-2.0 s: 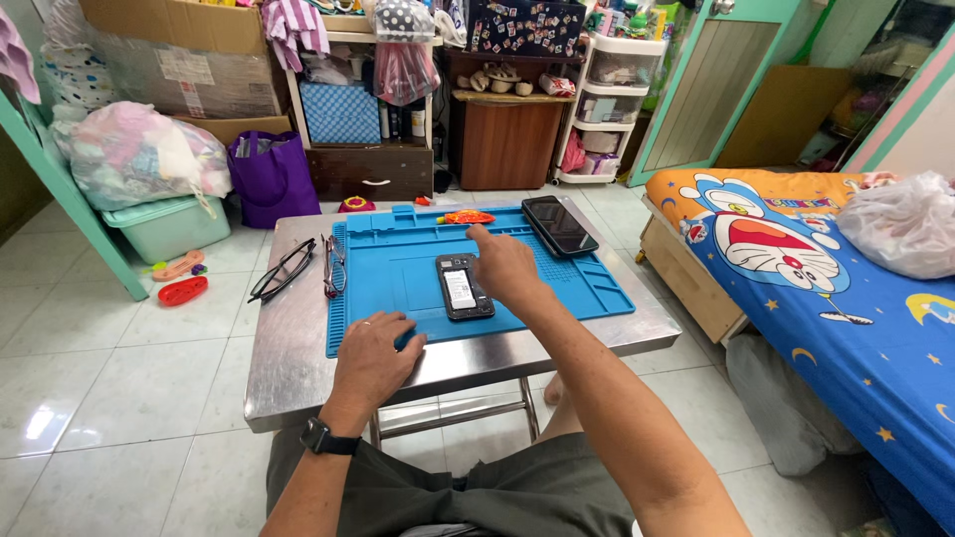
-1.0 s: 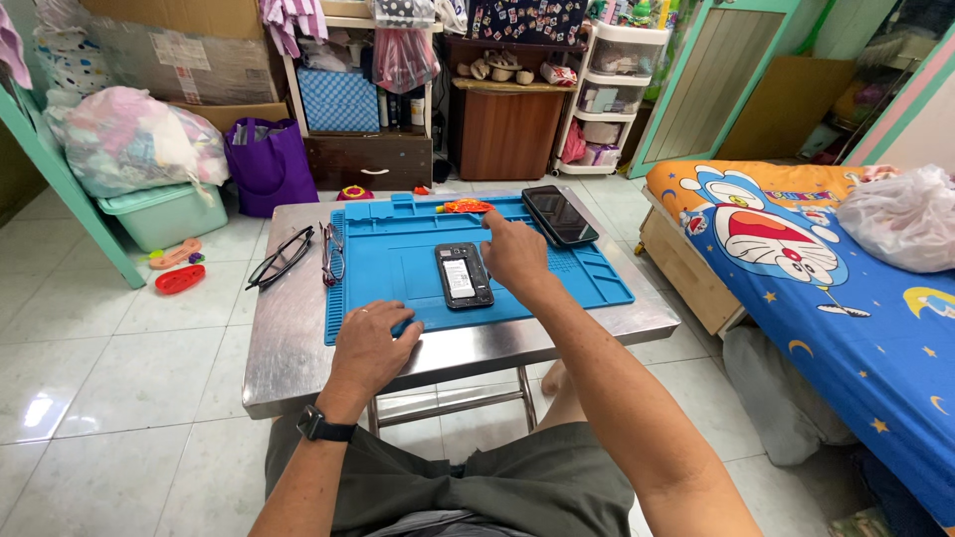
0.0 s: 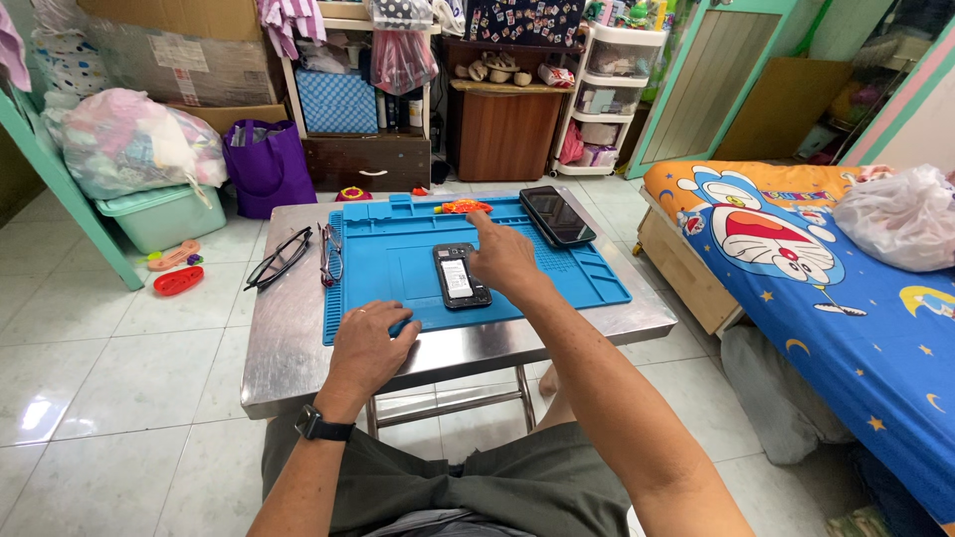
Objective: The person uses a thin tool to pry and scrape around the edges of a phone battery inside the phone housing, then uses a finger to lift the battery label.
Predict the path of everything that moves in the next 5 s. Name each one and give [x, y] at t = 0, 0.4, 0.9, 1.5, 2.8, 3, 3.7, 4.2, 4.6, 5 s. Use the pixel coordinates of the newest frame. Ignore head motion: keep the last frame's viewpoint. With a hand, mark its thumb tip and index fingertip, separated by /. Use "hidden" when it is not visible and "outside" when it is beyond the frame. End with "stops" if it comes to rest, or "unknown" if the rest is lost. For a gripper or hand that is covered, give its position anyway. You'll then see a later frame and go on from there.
thin precision screwdriver: hidden hidden hidden hidden hidden hidden hidden hidden [490, 272] [487, 251]

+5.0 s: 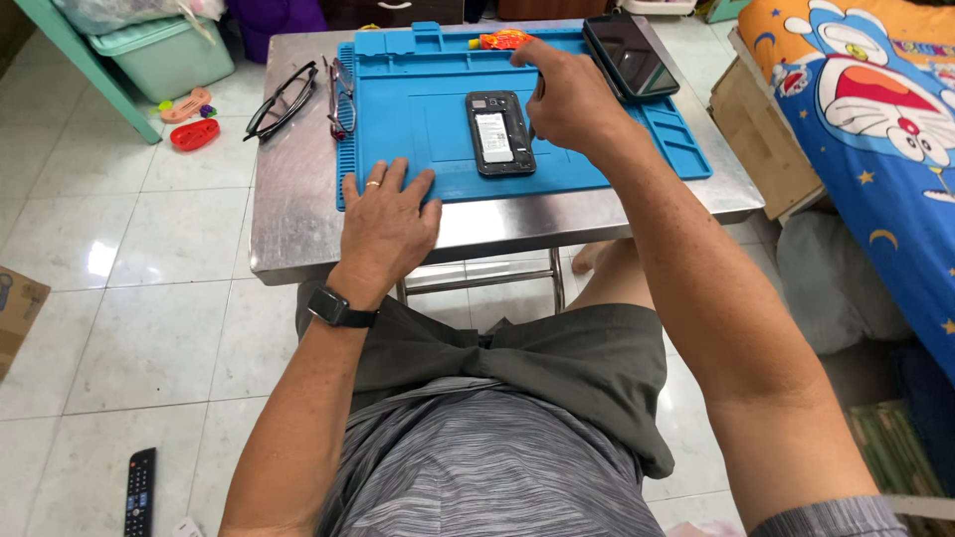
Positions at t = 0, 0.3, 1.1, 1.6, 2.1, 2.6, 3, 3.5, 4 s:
left hand: [431, 202]/[430, 175] [433, 202]/[428, 172] [438, 201]/[430, 177] [489, 277]/[481, 200] [497, 228]/[511, 203] [559, 249]/[566, 257] [550, 283]/[582, 275] [547, 293]/[565, 293] [550, 293]/[556, 296]
right hand: [543, 95]/[516, 59] [544, 98]/[523, 51] [535, 96]/[516, 59] [530, 85]/[541, 57] [533, 105]/[500, 75] [532, 105]/[528, 78] [542, 105]/[516, 83] [563, 109]/[528, 110] [546, 103]/[533, 92]

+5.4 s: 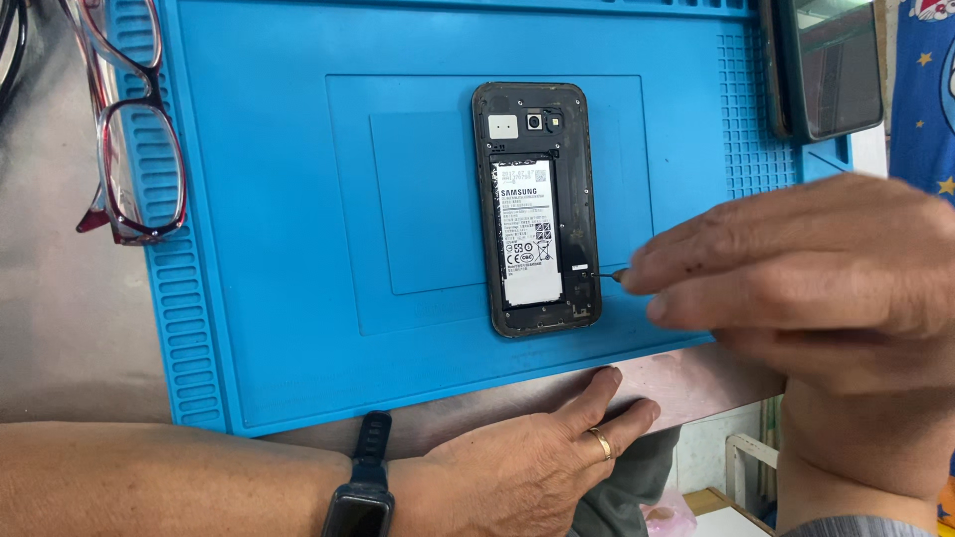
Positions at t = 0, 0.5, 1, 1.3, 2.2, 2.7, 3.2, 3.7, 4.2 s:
thin precision screwdriver: [621, 276] [647, 269] [678, 253] [694, 250] [643, 267] [648, 265] [727, 159] [713, 165] [710, 159]
left hand: [564, 522]/[581, 463] [569, 527]/[576, 469] [569, 532]/[583, 472] [564, 531]/[585, 470] [572, 512]/[594, 462] [569, 523]/[593, 461] [573, 509]/[604, 458] stops
right hand: [711, 316]/[653, 310] [697, 260]/[639, 241] [656, 270]/[652, 216] [635, 270]/[655, 201] [661, 253]/[649, 225] [661, 272]/[657, 230] [690, 137]/[731, 105] [660, 159]/[696, 114] [662, 153]/[690, 114]

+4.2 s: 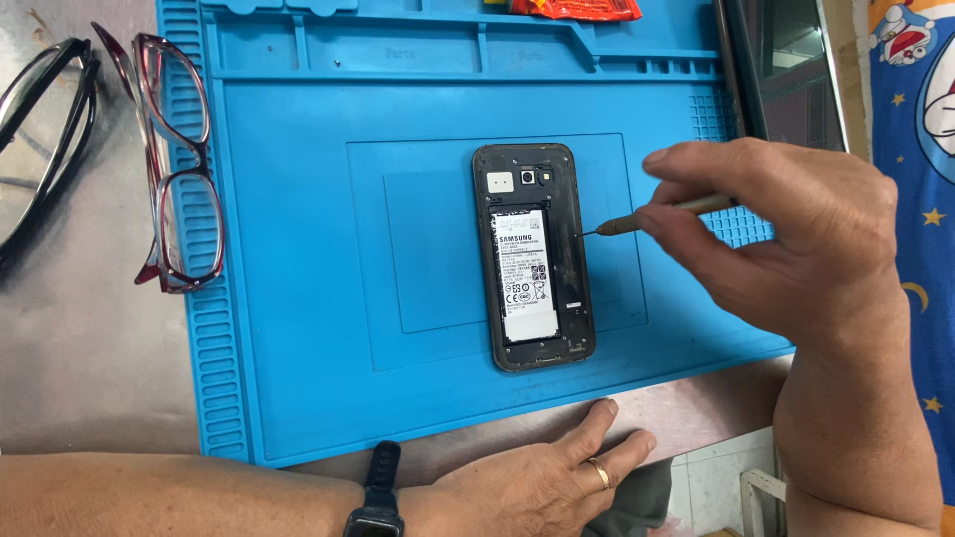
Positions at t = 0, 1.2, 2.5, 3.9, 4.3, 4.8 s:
thin precision screwdriver: [679, 210] [621, 209] [599, 221] [635, 211] stops
left hand: [578, 536]/[604, 484] [463, 231]/[465, 138] [406, 198]/[454, 134] [388, 159]/[450, 137] [399, 155]/[452, 137] [392, 152]/[447, 134]
right hand: [638, 205]/[659, 174] [596, 179]/[599, 147] [583, 182]/[574, 133] [595, 183]/[593, 112] [616, 188]/[587, 156] [602, 194]/[591, 152]

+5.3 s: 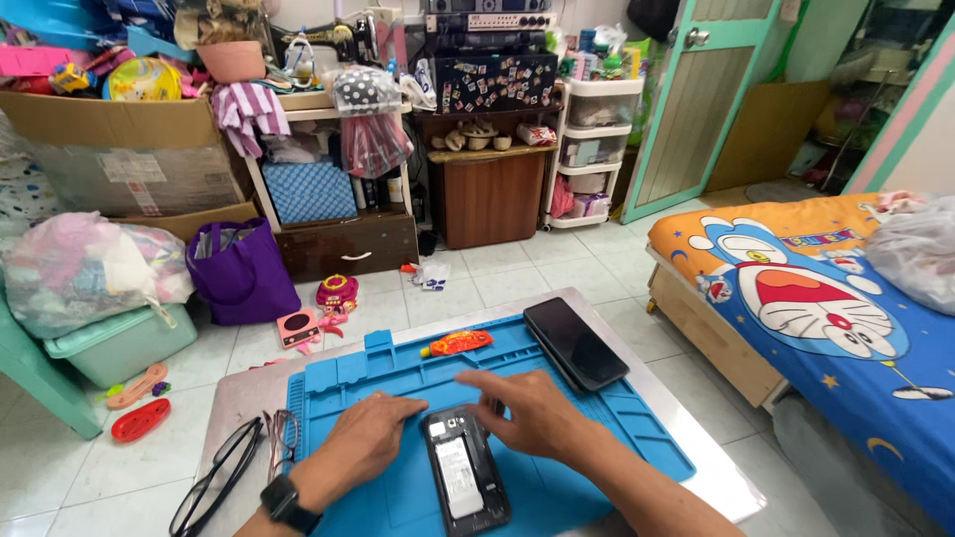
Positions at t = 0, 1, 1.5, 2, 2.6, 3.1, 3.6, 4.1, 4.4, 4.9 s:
left hand: [401, 412]/[425, 405] [396, 441]/[418, 403] [386, 440]/[422, 410] [381, 442]/[417, 409] [421, 435]/[397, 393] [430, 431]/[395, 403] [430, 434]/[404, 408] [430, 435]/[410, 416] [432, 441]/[411, 422] [433, 446]/[411, 425]
right hand: [472, 410]/[457, 377] [483, 396]/[465, 369] [483, 401]/[467, 372] [488, 401]/[474, 377] [487, 404]/[471, 371] [496, 404]/[480, 365] [481, 392]/[474, 379] [473, 403]/[462, 383] [479, 397]/[468, 385] [432, 410]/[473, 395]

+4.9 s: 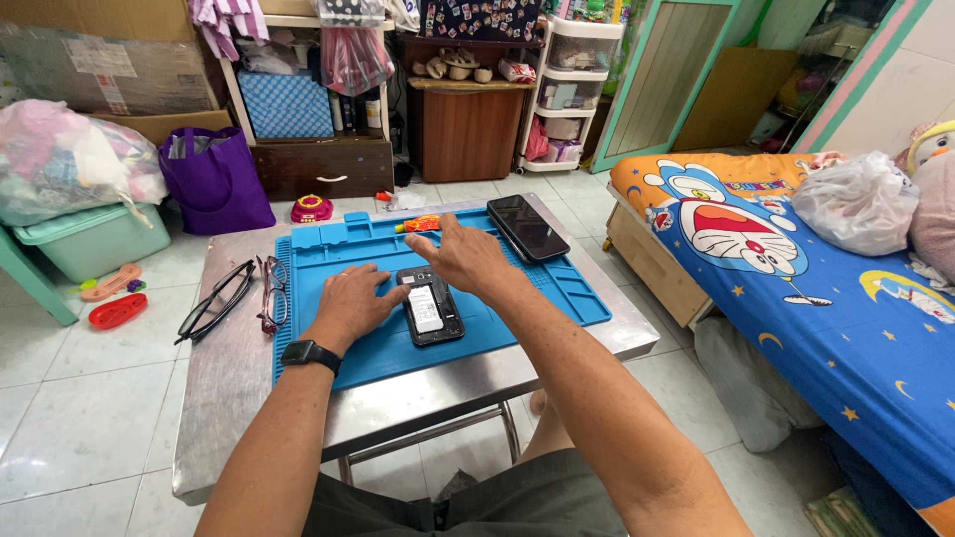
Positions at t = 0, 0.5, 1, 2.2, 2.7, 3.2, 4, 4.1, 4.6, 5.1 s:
left hand: [407, 285]/[389, 275] [409, 283]/[389, 275] [410, 283]/[390, 274] [380, 279]/[379, 267] [378, 283]/[380, 276] [377, 288]/[377, 281] [392, 302]/[397, 279] [392, 302]/[396, 278] [388, 302]/[399, 278] [376, 309]/[392, 284]
right hand: [409, 231]/[442, 238] [447, 244]/[442, 240] [447, 248]/[438, 239] [460, 247]/[444, 225] [451, 246]/[432, 226] [449, 258]/[429, 252] [445, 254]/[435, 251] [455, 253]/[431, 251] [447, 246]/[429, 243] [432, 251]/[420, 240]

